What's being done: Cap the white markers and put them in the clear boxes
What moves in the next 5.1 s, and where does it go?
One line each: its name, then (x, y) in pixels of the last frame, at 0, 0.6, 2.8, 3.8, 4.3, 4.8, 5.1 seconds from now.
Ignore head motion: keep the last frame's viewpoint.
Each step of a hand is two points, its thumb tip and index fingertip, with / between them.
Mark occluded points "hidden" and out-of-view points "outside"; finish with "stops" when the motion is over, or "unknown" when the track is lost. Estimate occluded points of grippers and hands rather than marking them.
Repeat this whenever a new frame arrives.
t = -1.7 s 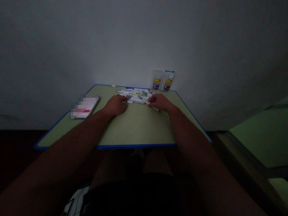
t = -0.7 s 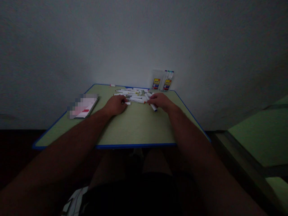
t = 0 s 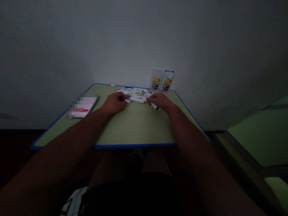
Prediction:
white marker with blue ends: (151, 101) (152, 103) (145, 106) (143, 107) (139, 106) (135, 98) (134, 98)
left hand: (126, 103)/(127, 100) (127, 101)/(127, 99) (129, 104)/(129, 101) (132, 107)/(132, 104) (133, 108)/(135, 105) (126, 100)/(127, 98) (126, 102)/(128, 99)
right hand: (146, 100)/(148, 102) (146, 98)/(148, 102) (144, 108)/(144, 107) (142, 109)/(142, 108) (140, 108)/(139, 106) (143, 102)/(142, 97) (143, 102)/(141, 97)

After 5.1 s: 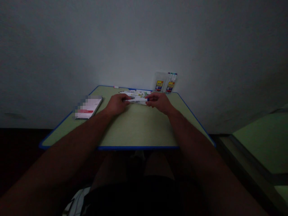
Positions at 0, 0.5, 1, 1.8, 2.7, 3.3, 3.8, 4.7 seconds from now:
white marker with blue ends: (138, 100) (141, 100) (145, 101) (140, 99) (139, 102) (140, 101) (142, 100) (153, 95)
white cap with blue tip: (127, 100) (129, 101) (134, 99) (129, 98) (128, 102) (129, 102) (131, 101) (145, 97)
left hand: (130, 104)/(131, 101) (133, 103)/(132, 101) (136, 103)/(136, 98) (132, 101)/(132, 97) (130, 104)/(131, 104) (132, 104)/(134, 103) (132, 104)/(134, 99) (135, 114)/(136, 105)
right hand: (146, 104)/(145, 99) (150, 103)/(149, 100) (151, 105)/(150, 103) (151, 103)/(150, 101) (151, 103)/(150, 104) (151, 102)/(150, 103) (153, 100)/(152, 99) (161, 93)/(159, 93)

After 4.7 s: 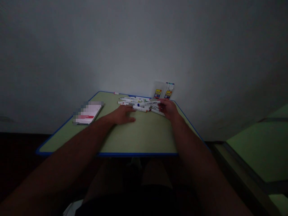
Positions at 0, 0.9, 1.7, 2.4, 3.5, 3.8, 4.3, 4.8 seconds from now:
white marker with blue ends: (153, 103) (173, 90) (177, 81) (170, 84) (169, 84) (169, 84) (169, 85) hidden
white cap with blue tip: (145, 104) (165, 93) (172, 86) hidden hidden hidden hidden hidden
left hand: (135, 120)/(136, 111) (135, 120)/(137, 110) (134, 120)/(137, 110) (135, 120)/(137, 110) (134, 121)/(137, 111) (135, 120)/(136, 112) (125, 108)/(125, 107) (115, 105)/(117, 102)
right hand: (159, 101)/(158, 100) (184, 86)/(184, 86) (184, 74)/(183, 73) (171, 85)/(171, 83) (171, 82)/(171, 80) (171, 81)/(170, 85) (158, 98)/(157, 100) (151, 107)/(148, 105)

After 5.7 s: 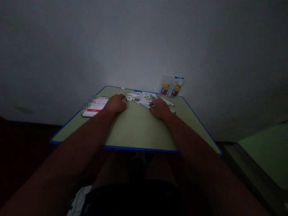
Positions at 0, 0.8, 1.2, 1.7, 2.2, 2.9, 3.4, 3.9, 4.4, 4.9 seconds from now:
white marker with orange ends: (144, 105) (144, 107) (152, 106) (154, 104) stops
left hand: (124, 104)/(125, 97) (125, 105)/(126, 97) (126, 105)/(128, 98) (126, 104)/(128, 99) (126, 105)/(128, 100) (127, 106)/(128, 102) (132, 103)/(134, 100) (133, 102)/(135, 99) stops

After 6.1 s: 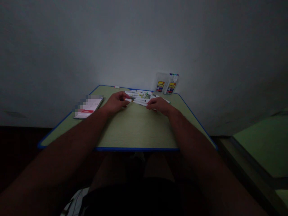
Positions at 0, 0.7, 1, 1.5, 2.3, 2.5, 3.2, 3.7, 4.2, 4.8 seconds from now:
white marker with orange ends: (145, 105) (143, 105) (143, 105) (144, 105) (140, 101) (139, 101) (139, 99) (138, 100) (139, 100) (140, 101)
right hand: (146, 108)/(147, 107) (145, 108)/(146, 108) (145, 109)/(146, 108) (146, 109)/(145, 107) (145, 105)/(146, 100) (144, 105)/(144, 100) (149, 99)/(150, 98) (147, 101)/(149, 98) (147, 101)/(149, 99) (147, 102)/(149, 101)

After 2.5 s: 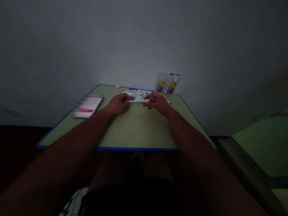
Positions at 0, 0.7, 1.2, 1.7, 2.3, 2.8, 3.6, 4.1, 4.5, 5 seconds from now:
white marker with orange ends: (139, 101) (139, 99) (138, 100) (139, 100) (140, 101) (140, 100) (142, 100) (143, 99) (146, 99) (139, 98)
white cap with orange tip: (128, 101) (127, 99) (127, 100) (128, 101) (128, 101) (129, 99) (131, 101) (132, 99) (137, 99) (128, 98)
left hand: (130, 103)/(130, 102) (130, 102)/(129, 99) (131, 102)/(130, 100) (132, 103)/(131, 100) (132, 103)/(130, 102) (131, 102)/(133, 99) (132, 103)/(131, 101) (135, 101)/(134, 99) (140, 103)/(139, 98) (130, 101)/(130, 97)
right hand: (144, 105)/(145, 99) (149, 99)/(150, 97) (148, 101)/(149, 98) (147, 101)/(149, 99) (147, 102)/(149, 101) (149, 101)/(150, 99) (149, 101)/(151, 100) (151, 100)/(152, 98) (152, 102)/(153, 99) (147, 101)/(148, 98)

